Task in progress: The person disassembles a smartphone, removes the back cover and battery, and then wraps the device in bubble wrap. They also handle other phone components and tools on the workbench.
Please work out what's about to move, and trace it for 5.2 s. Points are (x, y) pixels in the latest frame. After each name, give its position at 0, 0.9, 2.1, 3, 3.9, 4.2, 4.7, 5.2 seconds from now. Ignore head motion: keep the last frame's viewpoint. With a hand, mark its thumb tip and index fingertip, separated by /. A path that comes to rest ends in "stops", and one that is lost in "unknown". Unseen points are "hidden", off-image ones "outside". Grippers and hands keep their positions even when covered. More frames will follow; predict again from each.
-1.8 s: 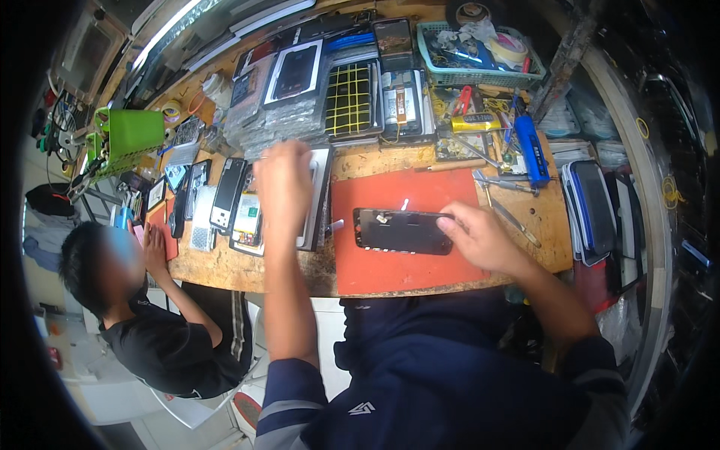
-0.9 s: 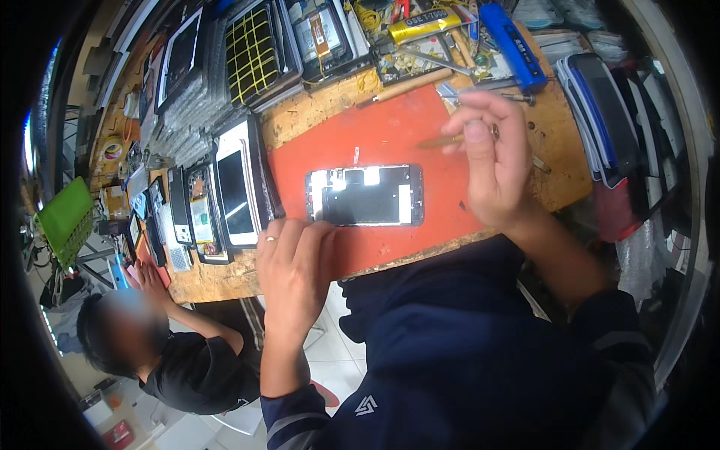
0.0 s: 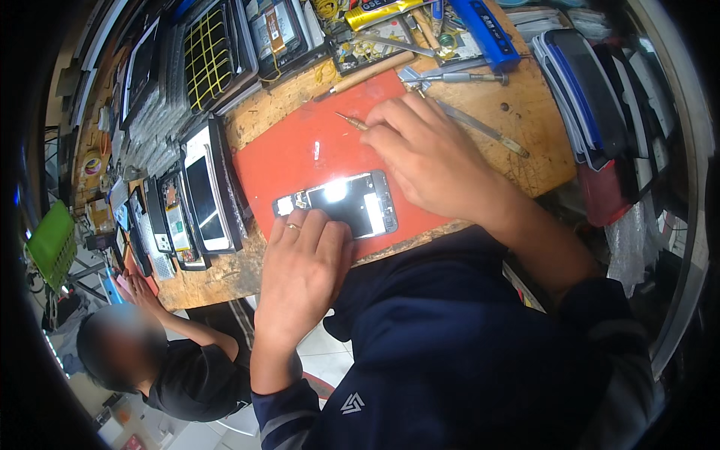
phone screen assembly: (335, 209) (329, 213) (324, 220) (348, 209) (372, 189) (374, 188) (374, 187) (355, 200)
thin black metal backing plate: (342, 211) (329, 216) (325, 222) (349, 211) (374, 192) (376, 190) (376, 189) (357, 202)
left hand: (340, 249)/(340, 238) (312, 250)/(289, 241) (295, 256)/(292, 247) (363, 241)/(290, 173) (369, 236)/(282, 182) (365, 238)/(284, 182) (366, 236)/(287, 182) (359, 231)/(284, 184)
right hand: (391, 156)/(378, 142) (382, 211)/(363, 195) (388, 212)/(360, 191) (385, 209)/(355, 162) (393, 191)/(365, 141) (393, 190)/(366, 143) (391, 190)/(366, 143) (384, 190)/(358, 153)

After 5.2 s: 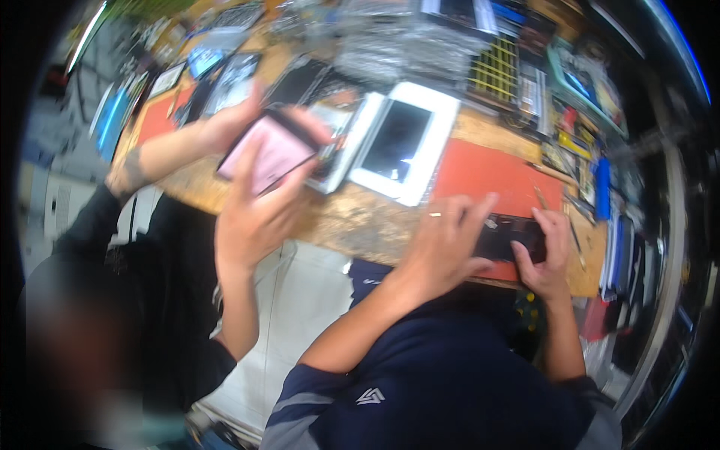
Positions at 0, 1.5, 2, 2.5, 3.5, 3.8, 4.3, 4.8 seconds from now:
phone screen assembly: (504, 238) (508, 237) (508, 238) (512, 205) stops
thin black metal backing plate: (504, 241) (508, 241) (509, 241) (514, 207) stops
gold precision screwdriver: (575, 236) (575, 236) (575, 236) (560, 200) (499, 219) (494, 221) hidden hidden
left hand: (483, 261)/(489, 195) (401, 244)/(400, 241) (448, 264)/(448, 207) (471, 251)/(455, 200) (450, 230)/(446, 200) (455, 231)/(455, 199) (449, 248)/(479, 199) (473, 255)/(475, 213)
right hand: (516, 245)/(534, 213) (531, 240)/(544, 222) (595, 220)/(601, 210) (557, 212)/(566, 210) (498, 233)/(499, 208) (496, 235)/(491, 213) (494, 244)/(490, 232) (502, 243)/(501, 228)

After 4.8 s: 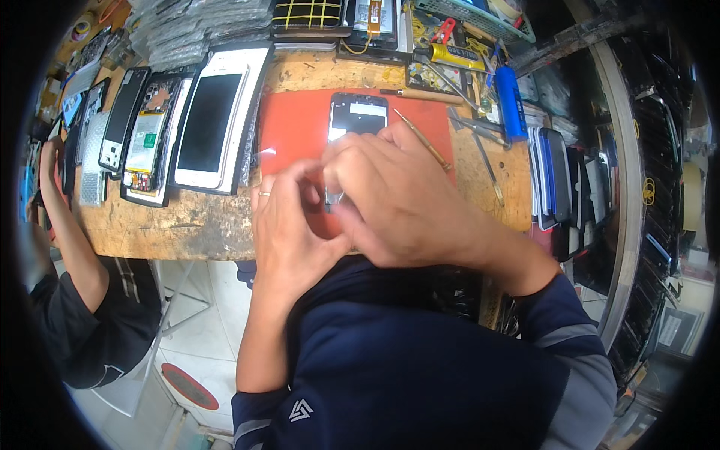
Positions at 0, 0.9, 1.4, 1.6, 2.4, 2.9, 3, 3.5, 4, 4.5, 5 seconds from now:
phone screen assembly: (358, 126) (358, 126) (358, 126) (358, 126) (342, 181) (332, 192) (331, 191) (328, 185) stops
thin black metal backing plate: (361, 126) (361, 126) (361, 126) (361, 126) (348, 182) (326, 173) (324, 174) (330, 186) stops
gold precision screwdriver: hidden (453, 97) (446, 74) (426, 84) (435, 105) (441, 119) stops
left hand: (344, 220)/(322, 171) (206, 61)/(202, 62) (281, 190)/(283, 183) (330, 203)/(327, 199) (302, 248)/(290, 247) (270, 246)/(270, 240) (284, 237)/(280, 217) (306, 232)/(296, 219) (308, 233)/(298, 223) (304, 236)/(300, 221) (308, 236)/(298, 232)
right hand: (359, 202)/(340, 187) (456, 66)/(455, 61) (439, 74)/(441, 63) (416, 90)/(419, 77) (390, 135)/(393, 106) (356, 155)/(353, 139) (357, 153)/(353, 135) (377, 177)/(371, 164) (373, 179)/(369, 171) (369, 180)/(375, 183) (364, 191)/(370, 187)

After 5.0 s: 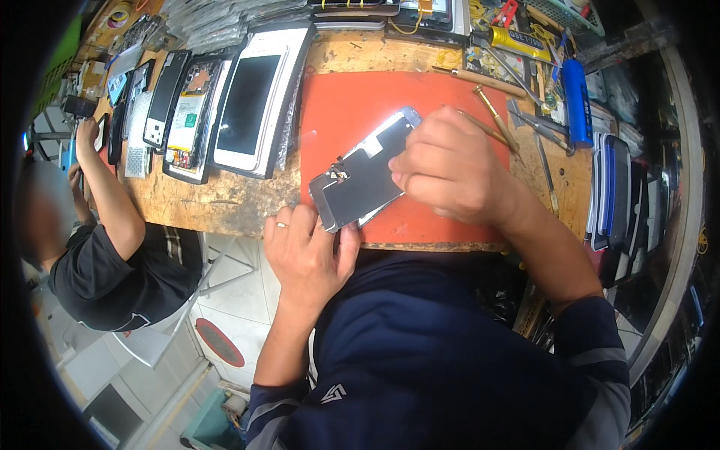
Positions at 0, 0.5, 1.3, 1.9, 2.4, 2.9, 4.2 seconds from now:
phone screen assembly: (369, 171) (368, 171) (375, 199) (376, 172) stops
thin black metal backing plate: (370, 174) (367, 174) (354, 168) (396, 73) (376, 128) (432, 138) (423, 73)
left hand: (347, 222)/(337, 217) (350, 220)/(341, 213) (350, 214)/(342, 203) (323, 258)/(320, 244) (299, 161)/(295, 140) (396, 138)/(389, 107) (393, 127)/(349, 71)
right hand: (407, 184)/(414, 181) (405, 174)/(413, 176) (394, 169)/(408, 171) (447, 107)/(449, 94) (427, 138)/(420, 135) (428, 138)/(411, 129) (463, 102)/(444, 82)

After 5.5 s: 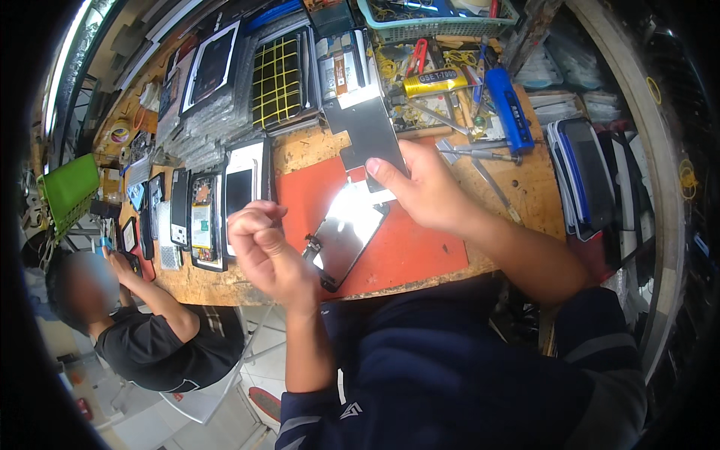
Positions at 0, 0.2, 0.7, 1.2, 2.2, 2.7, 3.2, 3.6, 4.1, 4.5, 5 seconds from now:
thin black metal backing plate: (368, 137) (362, 141) (379, 138) (351, 160) (182, 256) (175, 288) (182, 286) (341, 79) (328, 237) (263, 316) (261, 287)
left hand: (273, 224)/(280, 226) (238, 238)/(242, 240) (235, 245)/(251, 227) (228, 284)/(229, 278) (252, 267)/(249, 258) (252, 272)/(244, 263) (260, 275)/(256, 266) (238, 265)/(236, 258) (281, 296)/(284, 286) (273, 325)/(281, 328) (287, 297)/(274, 293)
right hand: (363, 165)/(361, 170) (372, 153)/(359, 163) (387, 144)/(370, 150) (370, 143)/(356, 152) (191, 256)/(203, 253) (183, 290)/(192, 289) (198, 287)/(205, 288) (377, 152)/(376, 150) (365, 284)/(364, 277) (318, 338)/(308, 322) (298, 321)/(297, 300)

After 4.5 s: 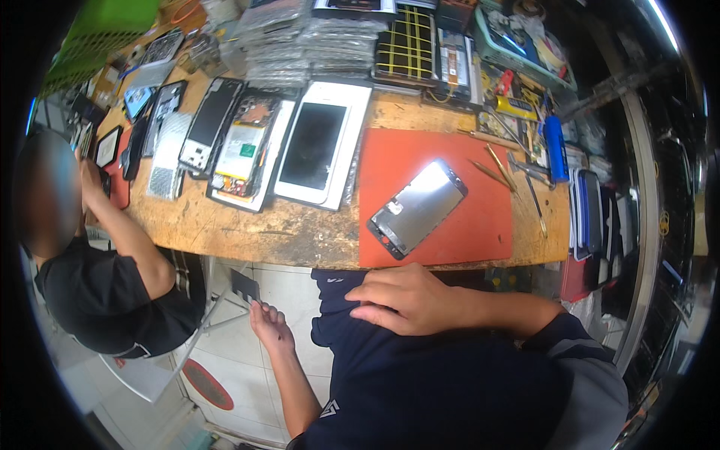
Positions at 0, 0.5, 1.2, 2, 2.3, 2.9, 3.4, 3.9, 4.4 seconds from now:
phone screen assembly: (417, 208) (417, 208) (417, 208) (445, 172) (492, 56) (468, 67) (473, 77) (471, 72) (475, 77)
thin black metal backing plate: (244, 287) (280, 250) hidden hidden hidden hidden hidden hidden hidden
left hand: (253, 300)/(262, 304) (305, 268)/(293, 261) (306, 221)/(302, 212) (438, 226)/(372, 154) (437, 98)/(417, 63) (464, 120)/(464, 105) (473, 121)/(472, 114) (479, 122)/(475, 115) (480, 122)/(478, 121)
right hand: (360, 316)/(353, 297) (376, 290)/(376, 266) (572, 212)/(566, 188) (458, 214)/(450, 191) (521, 88)/(514, 93) (490, 119)/(489, 82) (501, 126)/(492, 90) (502, 125)/(492, 86) (505, 122)/(496, 87)

